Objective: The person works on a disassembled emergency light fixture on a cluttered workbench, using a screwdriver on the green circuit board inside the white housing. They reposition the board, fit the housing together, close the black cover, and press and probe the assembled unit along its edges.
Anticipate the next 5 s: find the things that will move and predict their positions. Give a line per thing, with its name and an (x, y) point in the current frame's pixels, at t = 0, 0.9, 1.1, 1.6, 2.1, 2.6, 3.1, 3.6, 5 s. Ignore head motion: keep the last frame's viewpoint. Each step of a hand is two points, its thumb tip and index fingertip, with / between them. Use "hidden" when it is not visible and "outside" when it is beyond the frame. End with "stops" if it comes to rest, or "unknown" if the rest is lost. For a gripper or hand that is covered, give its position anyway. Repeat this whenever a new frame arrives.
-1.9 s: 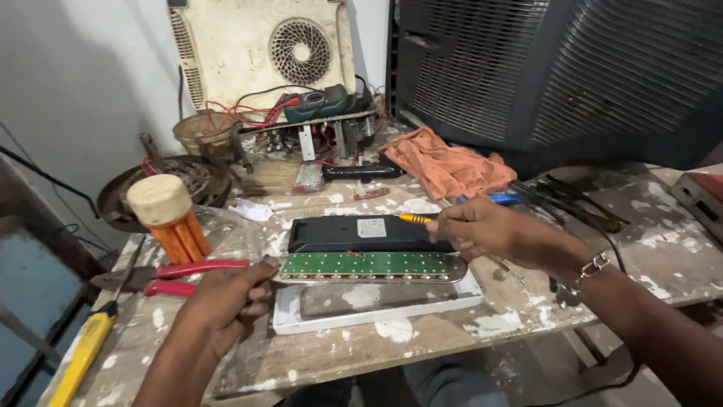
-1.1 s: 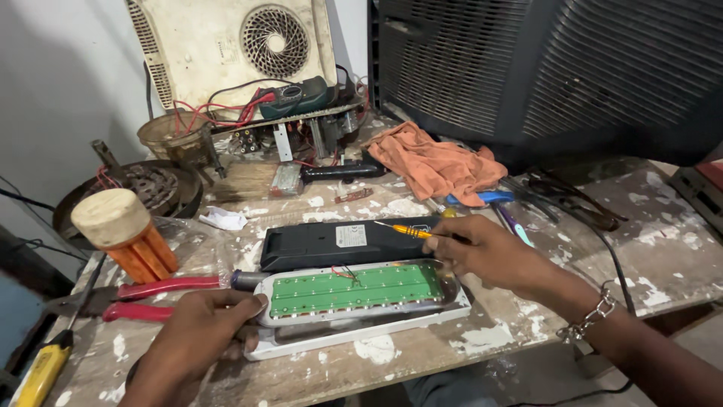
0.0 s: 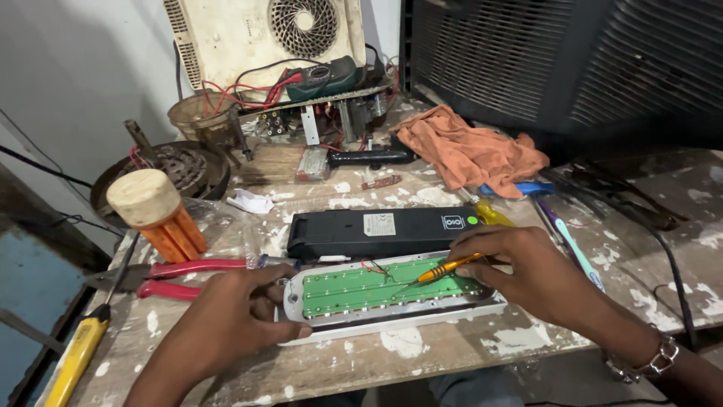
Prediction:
small orange screwdriver: (441, 270) (431, 272) (427, 268) (425, 270) (492, 341) (511, 359) (519, 354) (525, 349) (520, 355)
green LED circuit board: (384, 287) (390, 296) (387, 298) (385, 299) (391, 295) (383, 312) (380, 323) (368, 316) (366, 319)
white plastic light housing: (389, 306) (391, 308) (385, 309) (383, 306) (385, 300) (382, 317) (379, 324) (369, 317) (366, 318)
left hand: (305, 332)/(296, 288) (307, 341)/(282, 309) (305, 345)/(279, 304) (303, 339)/(295, 283) (421, 345)/(417, 287) (445, 356)/(445, 312) (434, 344)/(436, 324) (425, 352)/(417, 314) (431, 353)/(420, 304)
right hand: (465, 273)/(445, 252) (456, 271)/(445, 251) (453, 274)/(450, 260) (452, 277)/(446, 259) (484, 323)/(479, 291) (493, 319)/(497, 299) (504, 351)/(504, 312) (522, 341)/(501, 310) (516, 351)/(499, 316)

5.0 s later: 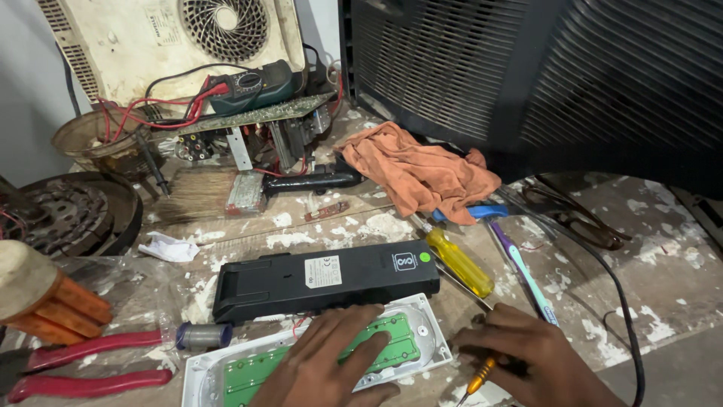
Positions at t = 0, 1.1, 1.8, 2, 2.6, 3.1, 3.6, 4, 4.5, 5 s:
small orange screwdriver: (480, 376) (518, 262) (443, 310) (440, 312) (435, 311) (438, 308) (433, 313) (430, 316) (429, 313) (443, 292)
white plastic light housing: (319, 364) (332, 356) (320, 364) (322, 364) (323, 364) stops
left hand: (391, 392)/(377, 338) (419, 369)/(394, 349) (411, 374)/(391, 347) stops
right hand: (476, 372)/(458, 337) (481, 290)/(474, 290) (427, 327)/(425, 317) (431, 326)/(423, 319) (428, 327)/(425, 318) (438, 321)/(428, 301) (438, 322)/(429, 304) (443, 326)/(430, 305) (447, 322)/(431, 308) (452, 311)/(441, 285)

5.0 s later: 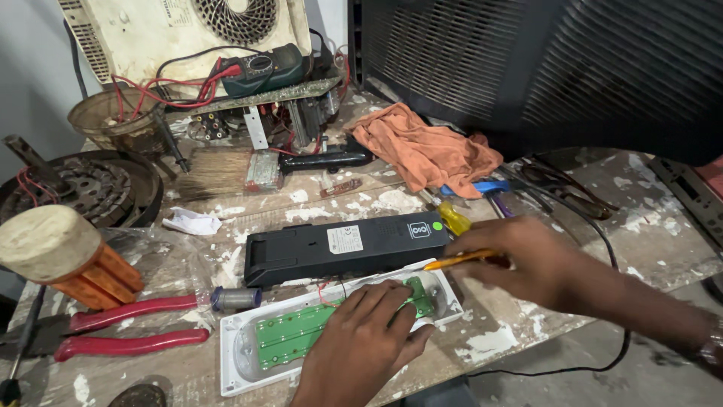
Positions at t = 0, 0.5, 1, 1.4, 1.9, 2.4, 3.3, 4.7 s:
small orange screwdriver: (450, 262) (458, 277) (456, 280) (456, 280) (454, 280) (458, 278) (456, 279) hidden
right hand: (459, 279)/(447, 257) (510, 287)/(464, 268) (505, 295)/(455, 267) (510, 294)/(454, 268) (505, 297)/(460, 271) (502, 293)/(464, 267) (503, 292)/(461, 266) (463, 259)/(463, 257)

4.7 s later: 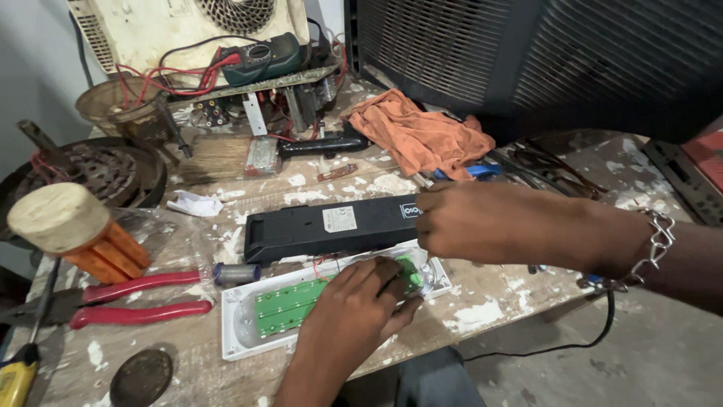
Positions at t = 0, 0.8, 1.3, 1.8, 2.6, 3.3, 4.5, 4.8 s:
right hand: (455, 240)/(455, 238) (469, 242)/(447, 231) (453, 246)/(430, 230) (445, 239)/(439, 233) (438, 252)/(443, 238) (433, 254)/(432, 238) (445, 258)/(455, 250) (437, 256)/(446, 257)

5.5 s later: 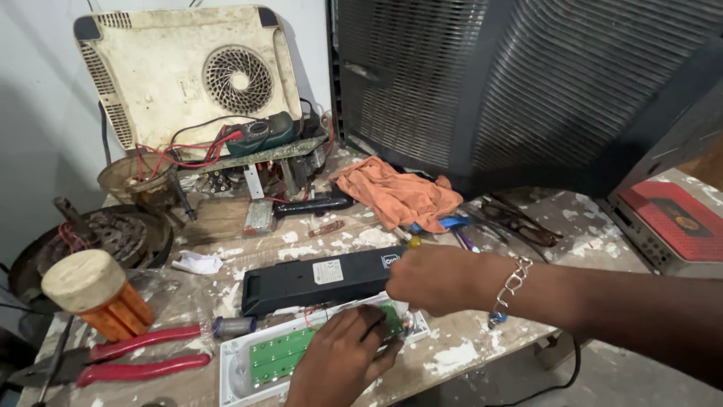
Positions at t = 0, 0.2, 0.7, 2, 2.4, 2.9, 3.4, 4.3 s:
small orange screwdriver: hidden hidden hidden (463, 262) (481, 297) (465, 294) (462, 290) (473, 296)
left hand: (392, 353)/(382, 331) (394, 349)/(386, 330) (393, 349)/(385, 328) (388, 347)/(373, 329) (383, 347)/(369, 326) (383, 348)/(369, 329) (349, 333)/(338, 327) (272, 387)/(246, 354)
right hand: (414, 310)/(414, 297) (418, 300)/(419, 297) (416, 304)/(416, 296) (470, 280)/(456, 259) (481, 311)/(473, 297) (475, 309)/(468, 294) (476, 306)/(479, 292) (474, 315)/(461, 291)

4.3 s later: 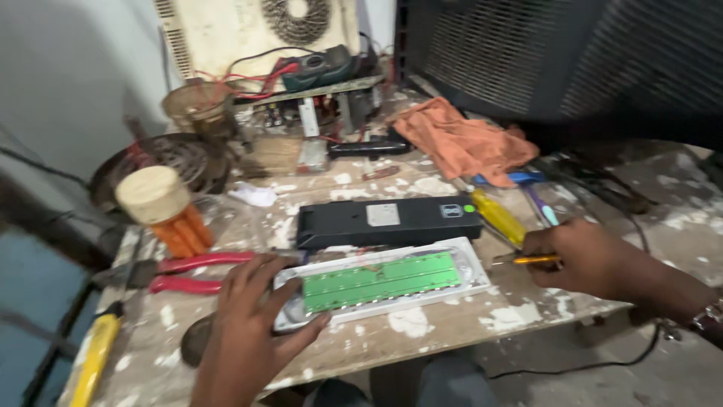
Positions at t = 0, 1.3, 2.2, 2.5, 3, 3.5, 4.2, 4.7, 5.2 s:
small orange screwdriver: (531, 260) (545, 263) (480, 260) (478, 254) (495, 261) (497, 278) (497, 292) (462, 267) (406, 291)
green LED circuit board: (380, 282) (326, 298) (373, 255) (375, 258) (379, 262) (388, 277) (394, 288) stops
white plastic light housing: (380, 287) (326, 307) (369, 270) (369, 265) (380, 273) (386, 284) (394, 290) stops
left hand: (319, 320)/(296, 286) (258, 334)/(249, 287) (289, 294)/(281, 264) (283, 296)/(283, 264) (297, 306)/(293, 274) (307, 331)/(300, 288) (332, 344)/(311, 283) (338, 340)/(317, 278) (342, 336)/(318, 275)
right hand: (530, 280)/(517, 254) (541, 278)/(522, 257) (472, 275)/(460, 243) (474, 267)/(459, 235) (480, 278)/(466, 243) (484, 296)/(474, 269) (502, 309)/(487, 291) (486, 283)/(459, 260) (431, 307)/(405, 281)

